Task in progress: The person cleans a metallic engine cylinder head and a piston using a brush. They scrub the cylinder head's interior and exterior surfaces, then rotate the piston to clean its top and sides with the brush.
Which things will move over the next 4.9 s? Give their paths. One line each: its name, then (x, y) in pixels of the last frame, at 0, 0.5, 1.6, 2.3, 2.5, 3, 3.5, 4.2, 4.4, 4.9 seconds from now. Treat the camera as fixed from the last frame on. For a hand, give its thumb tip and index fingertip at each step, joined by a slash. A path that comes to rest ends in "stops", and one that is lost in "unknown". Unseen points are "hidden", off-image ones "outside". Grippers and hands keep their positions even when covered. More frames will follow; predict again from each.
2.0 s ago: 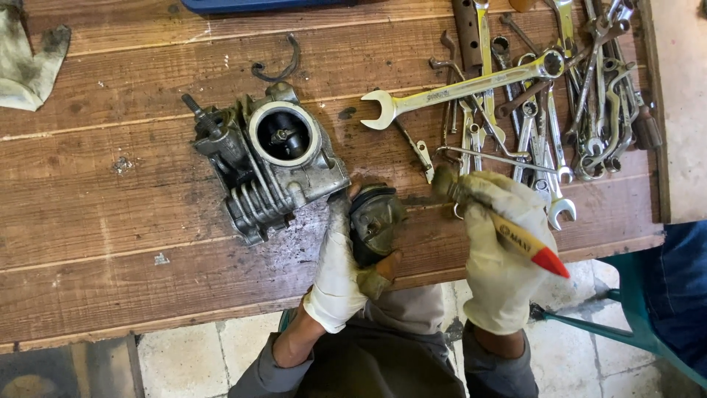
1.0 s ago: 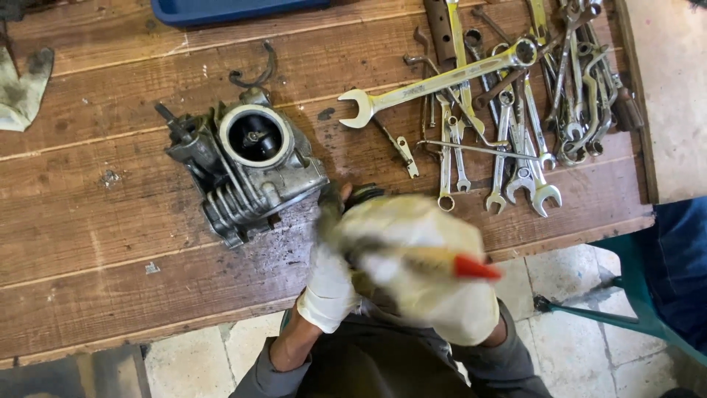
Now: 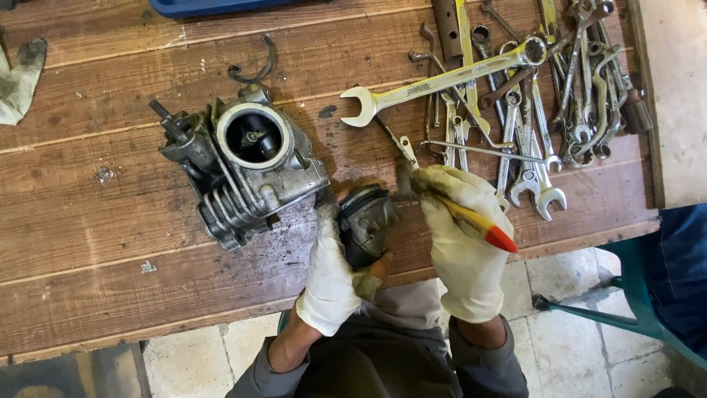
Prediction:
wooden paintbrush with red tip: (461, 213) (468, 242) (454, 228) (476, 229) (480, 221) (433, 238) (446, 231) (453, 214) (452, 218) (451, 229)
small black flanged engine part: (367, 226) (365, 226) (369, 230) (370, 230) (374, 232) (373, 235) (376, 237) (366, 234) stops
left hand: (391, 249)/(349, 188) (353, 221)/(367, 191) (382, 251)/(349, 190) (384, 250)/(354, 194) (381, 254)/(355, 190) (384, 256)/(354, 202) (376, 242)/(370, 200) (381, 255)/(343, 198) (381, 253)/(343, 196) (380, 255)/(337, 196)
right hand: (429, 196)/(441, 186) (435, 232)/(434, 224) (419, 227)/(413, 214) (437, 220)/(446, 214) (438, 217)/(443, 206) (395, 227)/(387, 227) (391, 215)/(390, 237) (424, 207)/(433, 200) (420, 214)/(427, 204) (420, 220)/(429, 212)

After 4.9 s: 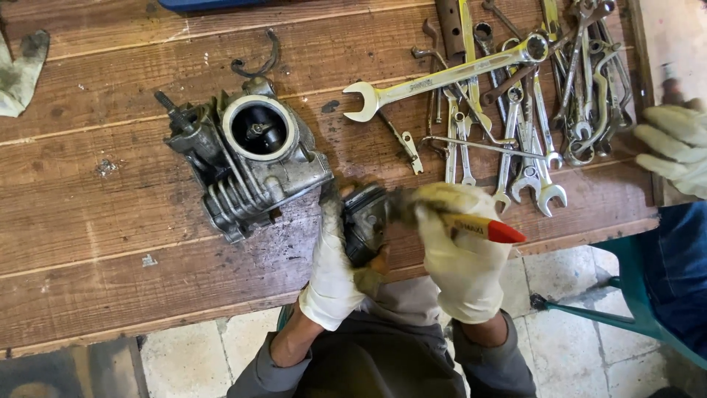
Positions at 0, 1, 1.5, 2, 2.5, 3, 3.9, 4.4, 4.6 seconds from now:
wooden paintbrush with red tip: (455, 221) (471, 212) (474, 222) (425, 246) (494, 222) (468, 222) (490, 217) (412, 238) (429, 242)
left hand: (383, 248)/(340, 189) (390, 244)/(350, 185) (392, 249)/(356, 185) (386, 247)/(357, 193) (380, 234)/(356, 184) (371, 232)/(362, 189) (384, 249)/(343, 204) (386, 263)/(338, 210) (393, 279)/(338, 211)
right hand: (424, 212)/(433, 203) (430, 201)/(439, 190) (432, 214)/(439, 208) (390, 237)/(386, 228) (453, 204)/(460, 199) (429, 212)/(433, 204) (474, 211)/(436, 209) (393, 243)/(397, 253) (412, 249)/(407, 254)

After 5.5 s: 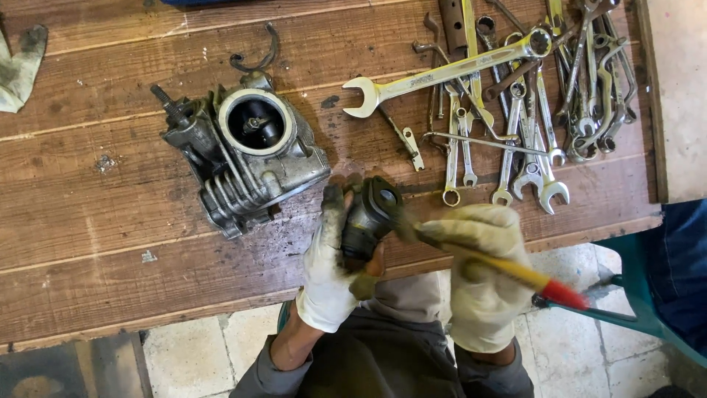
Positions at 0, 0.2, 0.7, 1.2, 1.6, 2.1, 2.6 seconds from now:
wooden paintbrush with red tip: (489, 260) (421, 269) (443, 289) (412, 243) (422, 197) (445, 270) (418, 207)
small black flanged engine part: (369, 221) (369, 218) (378, 219) (370, 224) (380, 229) (376, 224) (381, 233)
left hand: (375, 245)/(337, 197) (378, 252)/(345, 203) (380, 251)/(345, 215) (381, 249)/(348, 212) (380, 259)/(353, 219) (374, 242)/(337, 200) (376, 259)/(347, 222)
right hand: (465, 260)/(441, 234) (384, 251)/(374, 240) (398, 270)/(391, 247) (381, 232)/(376, 212) (388, 187)/(395, 171) (417, 262)/(408, 248) (387, 203)/(394, 191)

